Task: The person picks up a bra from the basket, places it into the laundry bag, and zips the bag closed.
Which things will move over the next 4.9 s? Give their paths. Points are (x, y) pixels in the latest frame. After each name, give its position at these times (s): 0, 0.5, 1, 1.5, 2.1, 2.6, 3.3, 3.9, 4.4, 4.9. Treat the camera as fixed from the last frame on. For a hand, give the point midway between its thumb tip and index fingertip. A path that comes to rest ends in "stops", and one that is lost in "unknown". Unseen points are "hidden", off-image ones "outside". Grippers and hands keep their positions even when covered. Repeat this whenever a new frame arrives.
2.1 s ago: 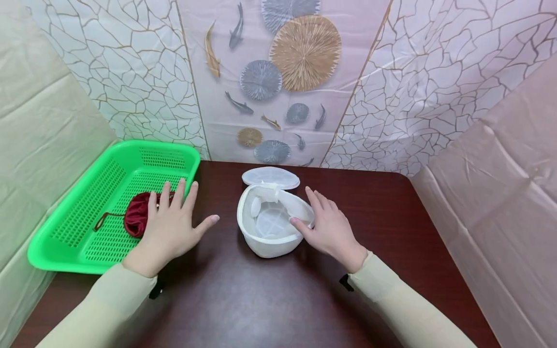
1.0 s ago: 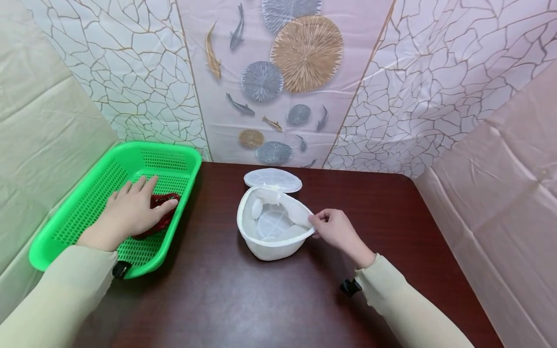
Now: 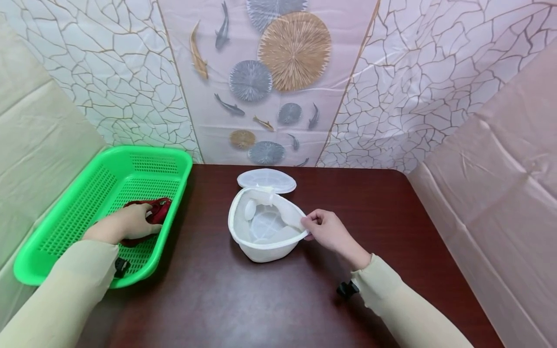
dark red bra: (150, 215) (151, 214) (151, 212) (154, 203) (159, 190) (173, 169) (196, 170) (221, 184) (242, 185) (248, 198)
left hand: (166, 216) (162, 223) (156, 224) unknown

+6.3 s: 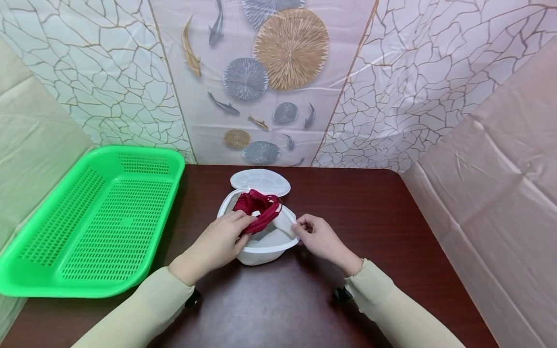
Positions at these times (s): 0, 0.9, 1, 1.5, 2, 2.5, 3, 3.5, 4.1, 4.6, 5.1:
dark red bra: (257, 211) (256, 218) (257, 219) (254, 222) (252, 225) (254, 228) (245, 222) (243, 224) (243, 230) stops
left hand: (260, 227) (260, 235) (259, 230) (239, 207) (240, 216) (242, 218) (234, 211) (233, 214) (233, 205) (236, 208) (238, 209)
right hand: (298, 227) (297, 230) (297, 230) (297, 230) (294, 227) (293, 227) (303, 210) (304, 214) (304, 210) (302, 197) (291, 193)

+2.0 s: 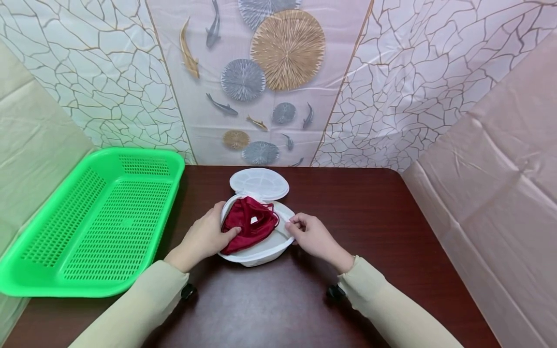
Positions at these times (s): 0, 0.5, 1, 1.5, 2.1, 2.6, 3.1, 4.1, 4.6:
left hand: (239, 215) (242, 218) (233, 211) (232, 214) (232, 205) (235, 208) stops
right hand: (292, 227) (292, 227) (302, 210) (302, 213) (302, 209) (301, 196) (290, 193) (296, 190) (297, 182)

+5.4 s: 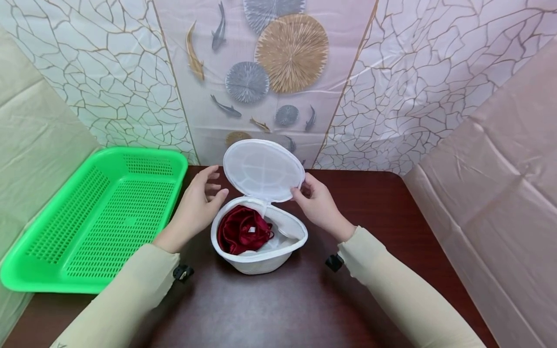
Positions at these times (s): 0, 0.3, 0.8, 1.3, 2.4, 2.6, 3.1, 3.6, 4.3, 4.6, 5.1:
white mesh laundry bag: (259, 234) (258, 234) (257, 233) (257, 232) (255, 232) (256, 232) (254, 235) (252, 235) (252, 244) (254, 247) (254, 249)
left hand: (229, 179) (229, 178) (225, 181) (225, 196) (222, 208) (227, 204) (232, 216) (238, 203) (254, 208) stops
right hand: (296, 185) (294, 189) (293, 192) (292, 202) (301, 216) (300, 214) (288, 220) (282, 214) (278, 217) stops

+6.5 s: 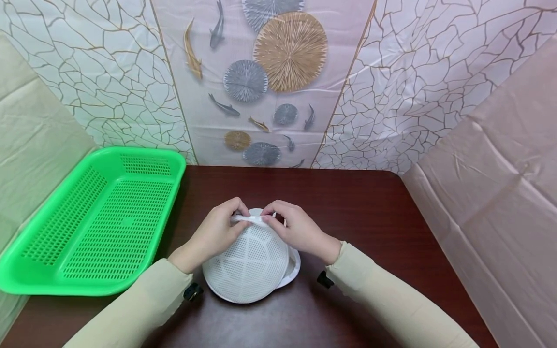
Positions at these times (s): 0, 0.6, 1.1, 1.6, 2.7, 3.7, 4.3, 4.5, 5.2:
white mesh laundry bag: (250, 255) (250, 255) (248, 253) (247, 256) (243, 253) (241, 255) (240, 252) stops
left hand: (255, 220) (252, 218) (250, 214) (262, 219) (252, 213) (257, 217) (250, 211) (246, 208) (261, 218)

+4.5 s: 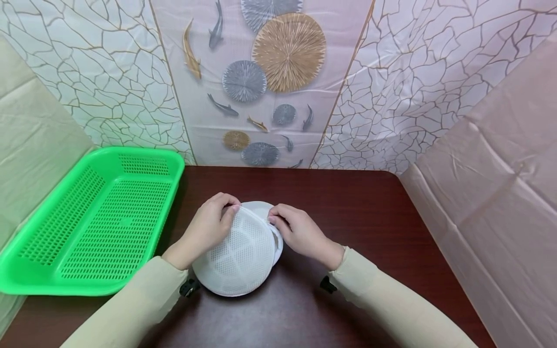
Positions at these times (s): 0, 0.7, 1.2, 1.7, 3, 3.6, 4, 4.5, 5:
white mesh laundry bag: (237, 249) (236, 251) (236, 249) (235, 247) (233, 245) (232, 242) (232, 240) (237, 236) (234, 234)
left hand: (245, 208) (259, 218) (254, 214) (248, 210) (259, 215) (254, 209) (249, 205) (247, 199) (242, 200)

